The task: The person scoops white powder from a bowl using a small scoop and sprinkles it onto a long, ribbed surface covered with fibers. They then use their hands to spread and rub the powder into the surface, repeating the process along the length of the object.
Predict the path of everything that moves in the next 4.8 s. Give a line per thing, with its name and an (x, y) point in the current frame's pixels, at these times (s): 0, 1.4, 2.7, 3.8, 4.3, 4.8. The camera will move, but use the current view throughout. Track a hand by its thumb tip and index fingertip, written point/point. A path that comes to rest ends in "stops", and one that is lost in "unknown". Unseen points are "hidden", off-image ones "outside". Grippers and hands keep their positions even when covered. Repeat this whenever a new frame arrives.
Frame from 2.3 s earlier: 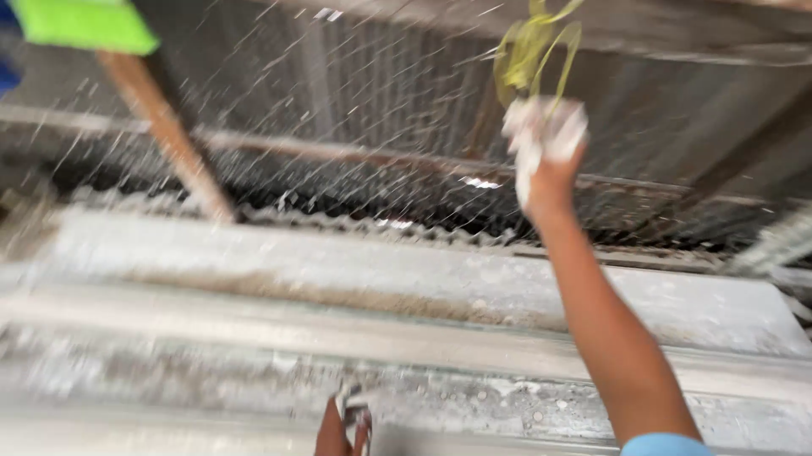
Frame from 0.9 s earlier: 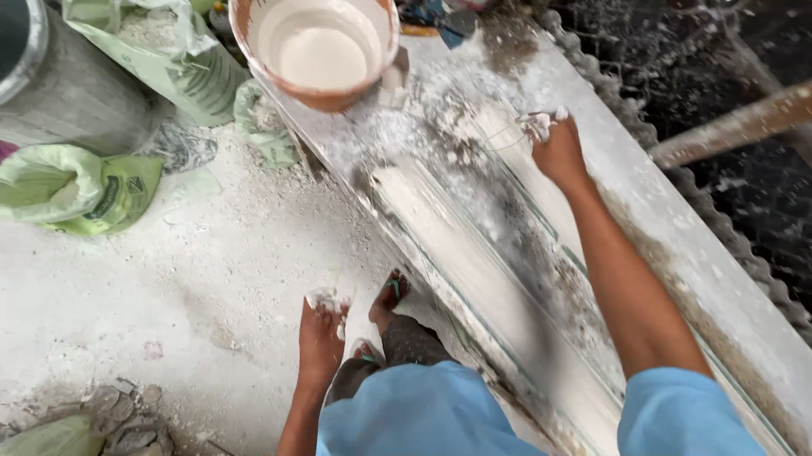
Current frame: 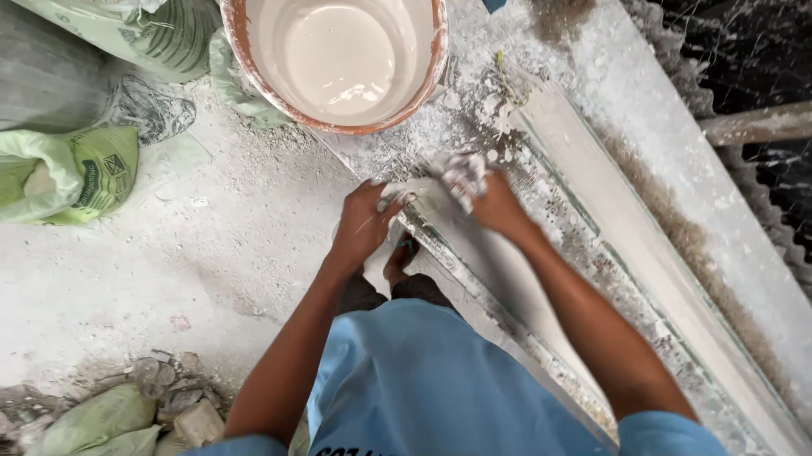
yellow string loop: (409, 185) (444, 181) (457, 162) (448, 134) stops
left hand: (405, 203)/(405, 191) (439, 167)/(434, 144) (447, 178)/(455, 167) (472, 209)/(480, 183) (457, 195)/(464, 172) (459, 196)/(462, 176)
right hand: (457, 181)/(461, 159) (459, 191)/(463, 181) (476, 184)/(491, 197) (533, 273)/(538, 278) (479, 180)/(494, 164) (479, 197)/(507, 182)

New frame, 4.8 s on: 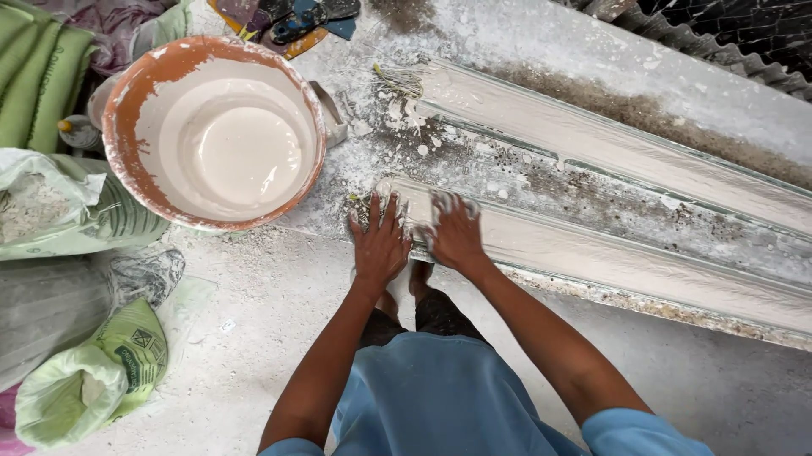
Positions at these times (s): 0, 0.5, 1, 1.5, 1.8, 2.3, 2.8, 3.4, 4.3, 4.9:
yellow string loop: (393, 80) (393, 80) (393, 80) (393, 80) (393, 80) (386, 101) (375, 85) (380, 106) (391, 107) (390, 111)
left hand: (406, 237)/(398, 219) (438, 239)/(427, 211) (426, 212)/(416, 204) (407, 214)/(392, 208) (467, 226)/(454, 210) (381, 105)/(373, 100) (374, 94)/(368, 85) (384, 109)/(379, 103) (379, 122)/(365, 115) (408, 144)/(398, 145)
right hand: (423, 224)/(436, 194) (496, 239)/(508, 212) (430, 209)/(445, 177) (576, 247)/(587, 215) (560, 194)/(554, 172) (440, 139)/(439, 128) (399, 102)/(398, 77) (402, 128)/(404, 116) (420, 122)/(428, 117) (428, 130)/(437, 128)

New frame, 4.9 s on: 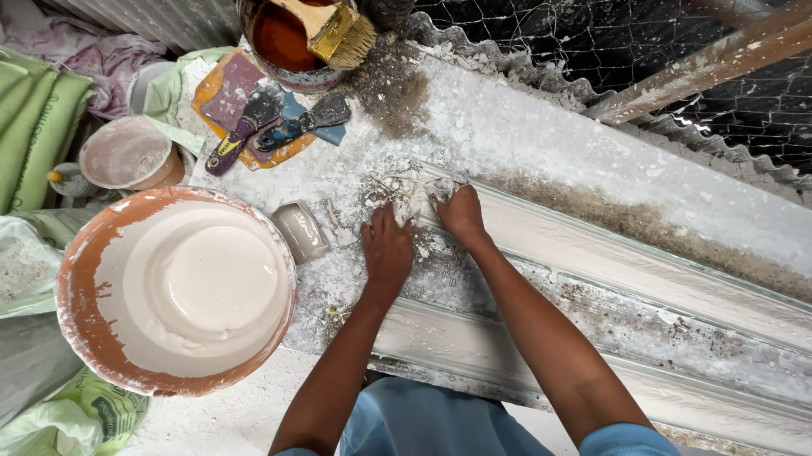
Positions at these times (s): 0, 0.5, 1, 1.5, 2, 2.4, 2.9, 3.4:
yellow string loop: (396, 190) (381, 198) stops
left hand: (413, 227)/(402, 223) (432, 224)/(419, 212) (492, 258)/(480, 232) (426, 236)/(420, 208) (450, 230)/(432, 207) (410, 238)/(399, 213) (420, 334)/(409, 309) (453, 407)/(430, 392)
right hand: (434, 202)/(444, 197) (482, 217)/(493, 208) (523, 237)/(522, 227) (412, 217)/(420, 188) (527, 241)/(543, 218) (402, 211)/(418, 181) (562, 255)/(579, 239) (483, 228)/(472, 191)

